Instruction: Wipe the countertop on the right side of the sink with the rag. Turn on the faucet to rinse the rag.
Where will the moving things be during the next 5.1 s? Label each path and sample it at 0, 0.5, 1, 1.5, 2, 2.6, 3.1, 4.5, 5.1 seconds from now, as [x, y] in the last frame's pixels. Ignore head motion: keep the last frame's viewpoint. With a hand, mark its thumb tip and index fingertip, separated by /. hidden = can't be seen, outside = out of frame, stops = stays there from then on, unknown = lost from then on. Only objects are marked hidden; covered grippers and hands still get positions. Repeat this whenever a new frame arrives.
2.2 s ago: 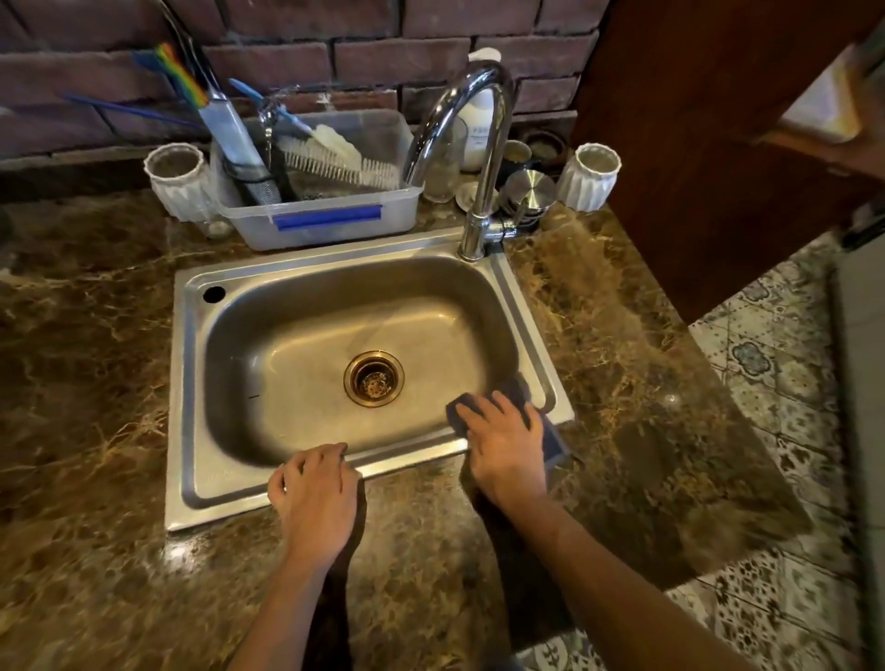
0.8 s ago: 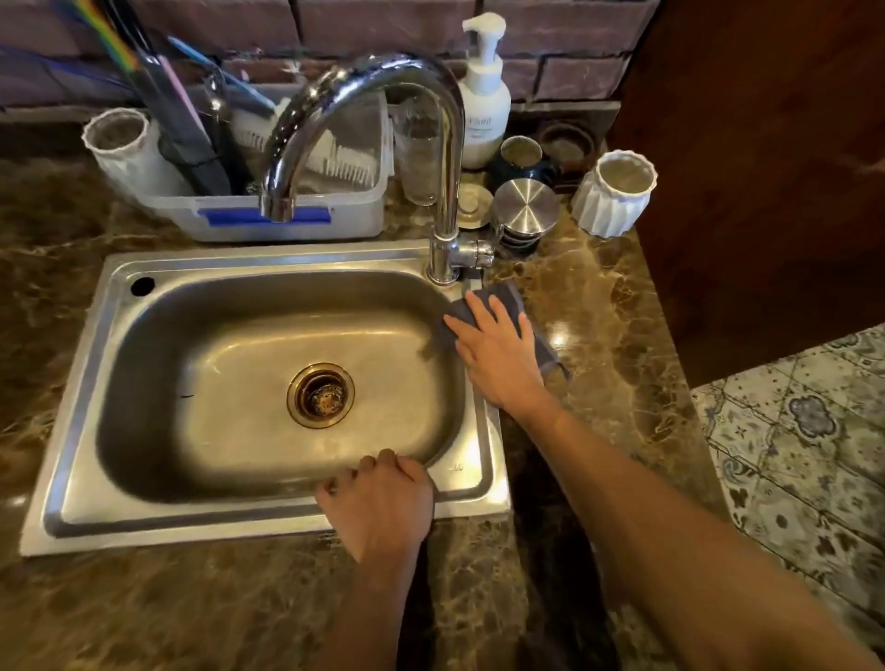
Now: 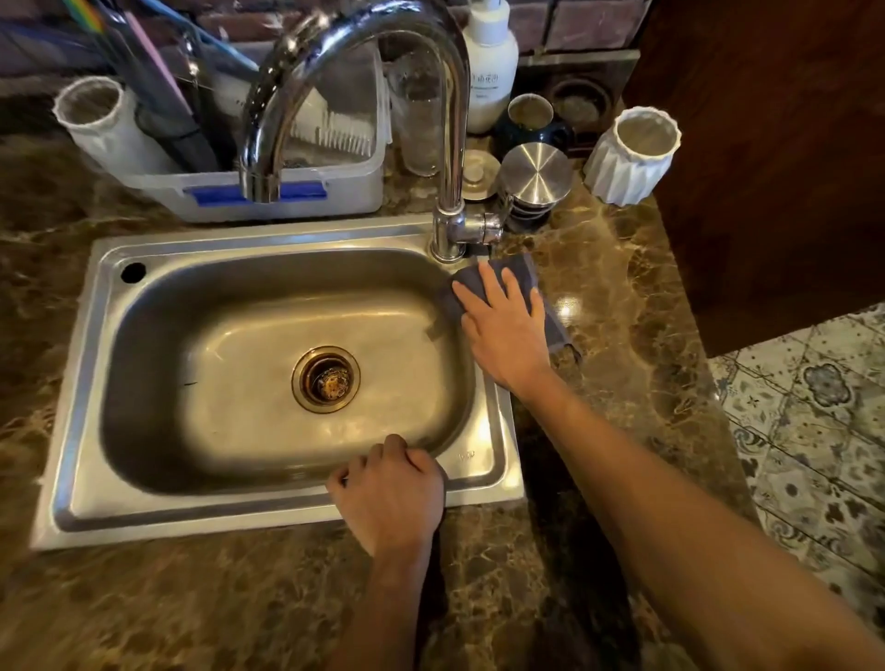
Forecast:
dark blue-gray rag: [512, 307] [534, 436] [537, 358] [561, 359] [556, 358] [531, 361] [343, 405] [305, 386] [281, 383]
left hand: [410, 453]/[412, 468] [410, 454]/[413, 469] [412, 416]/[416, 400] [546, 245]/[506, 191] [556, 260]/[527, 200] [337, 433]/[343, 409] [334, 362]/[331, 363] [275, 362]/[289, 378] [236, 310]/[259, 319]
right hand: [470, 321]/[462, 290] [491, 451]/[488, 407] [494, 366]/[496, 325] [490, 365]/[492, 342] [494, 372]/[496, 350] [484, 364]/[485, 343] [334, 364]/[334, 373] [307, 340]/[298, 313] [264, 346]/[278, 335]

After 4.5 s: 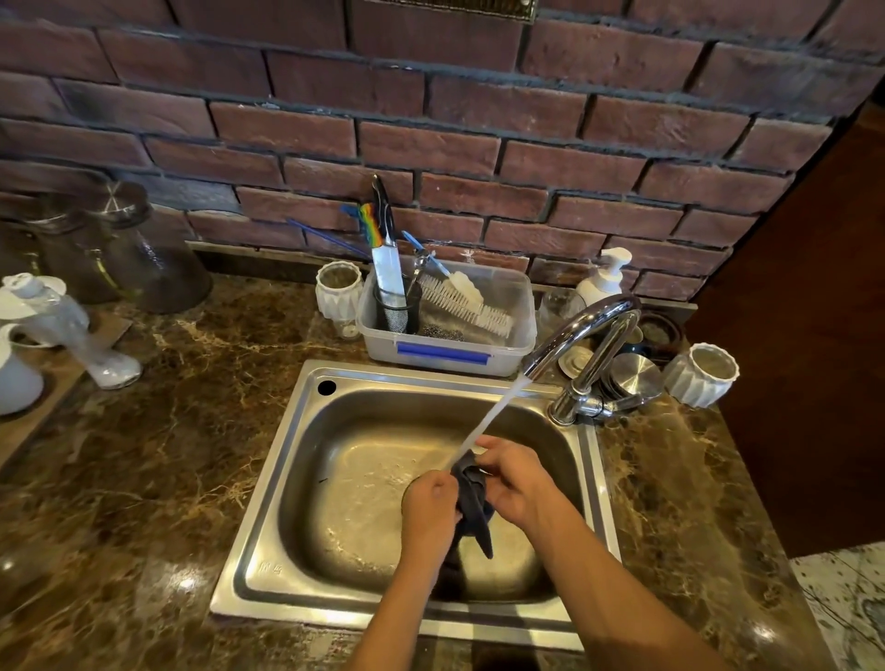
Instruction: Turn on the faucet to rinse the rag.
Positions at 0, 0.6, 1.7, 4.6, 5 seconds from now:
dark blue-gray rag: [472, 504] [456, 497] [459, 481] [456, 455] [454, 462]
left hand: [454, 480]/[464, 494] [433, 434]/[447, 444] [455, 451]/[467, 457] unknown
right hand: [479, 467]/[470, 445] [453, 465]/[457, 458] [469, 474]/[453, 474] [438, 451]/[442, 461] unknown

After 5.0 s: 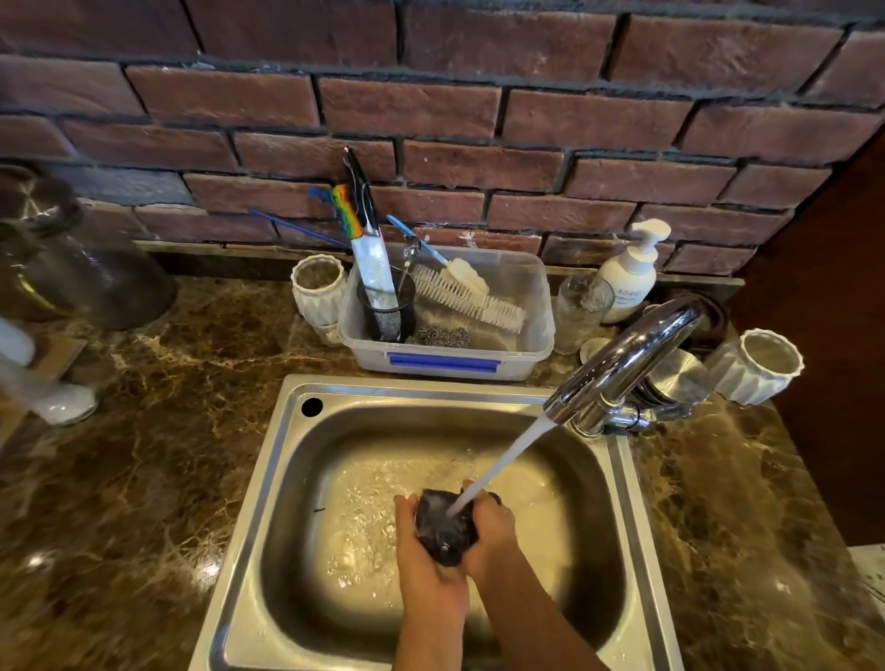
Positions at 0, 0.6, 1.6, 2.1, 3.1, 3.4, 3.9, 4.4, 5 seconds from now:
dark blue-gray rag: [463, 495] [459, 508] [484, 514] [474, 506] [475, 511] [468, 514] [450, 497] [461, 514] [479, 506]

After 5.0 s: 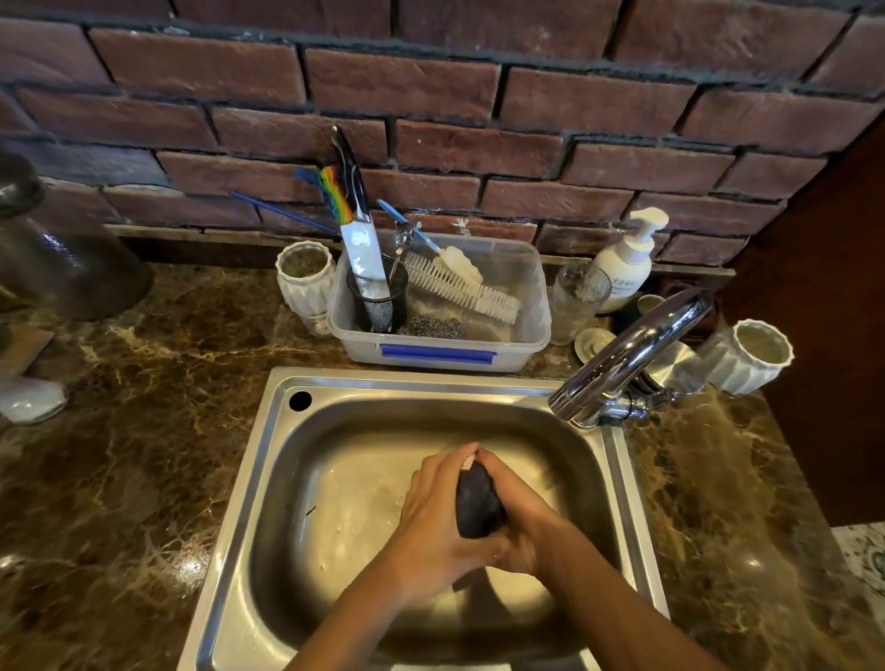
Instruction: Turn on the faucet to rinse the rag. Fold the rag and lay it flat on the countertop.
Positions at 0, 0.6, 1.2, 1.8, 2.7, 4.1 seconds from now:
dark blue-gray rag: [477, 501] [473, 484] [459, 470] [491, 520] [576, 652] outside
left hand: [507, 538]/[487, 454] [487, 458]/[482, 461] [463, 426]/[463, 445] [440, 497]/[471, 506] [590, 665]/[560, 597] outside
right hand: [468, 449]/[435, 488] [457, 453]/[436, 458] [456, 433]/[438, 446] [456, 523]/[455, 507] [619, 588]/[625, 590] outside

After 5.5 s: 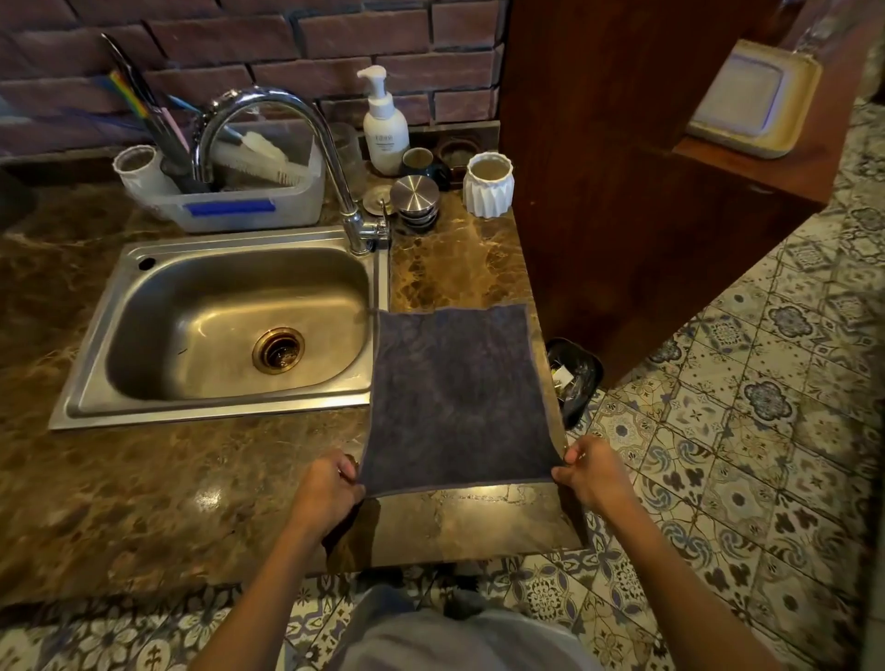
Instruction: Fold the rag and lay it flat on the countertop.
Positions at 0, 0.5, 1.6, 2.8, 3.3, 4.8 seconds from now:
dark blue-gray rag: [456, 398] [458, 401] [458, 398] [460, 415] [461, 421] [444, 423]
left hand: [361, 490]/[355, 482] [359, 413]/[358, 416] [376, 322]/[370, 321] [362, 442]/[355, 435] [365, 464]/[357, 463] [432, 452]/[397, 423]
right hand: [557, 473]/[570, 467] [543, 436]/[564, 430] [519, 309]/[523, 308] [564, 426]/[570, 420] [561, 443]/[571, 447] [466, 373]/[474, 332]

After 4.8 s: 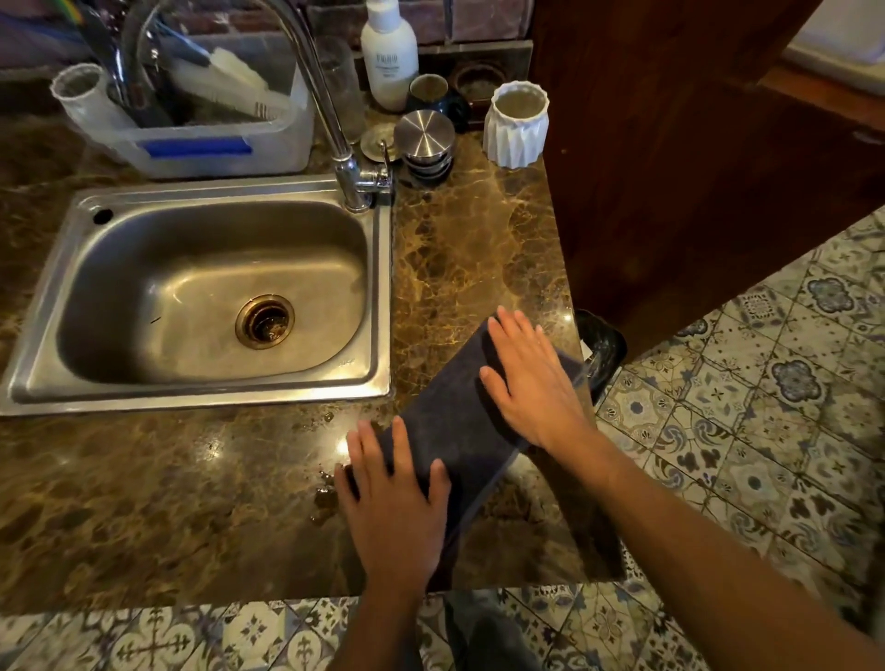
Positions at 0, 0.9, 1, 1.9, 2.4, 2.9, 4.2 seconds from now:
dark blue-gray rag: [456, 426] [488, 395] [488, 393] [488, 404] [481, 359] [485, 404] [476, 367]
left hand: [440, 462]/[399, 422] [515, 465]/[495, 411] [515, 461]/[496, 408] [433, 293]/[429, 290] [426, 252]/[429, 252] [427, 414]/[432, 409] [462, 381]/[449, 342]
right hand: [484, 366]/[495, 316] [460, 357]/[444, 315] [457, 354]/[441, 313] [522, 294]/[526, 274] [523, 249]/[528, 255] [544, 387]/[547, 403] [485, 375]/[501, 333]

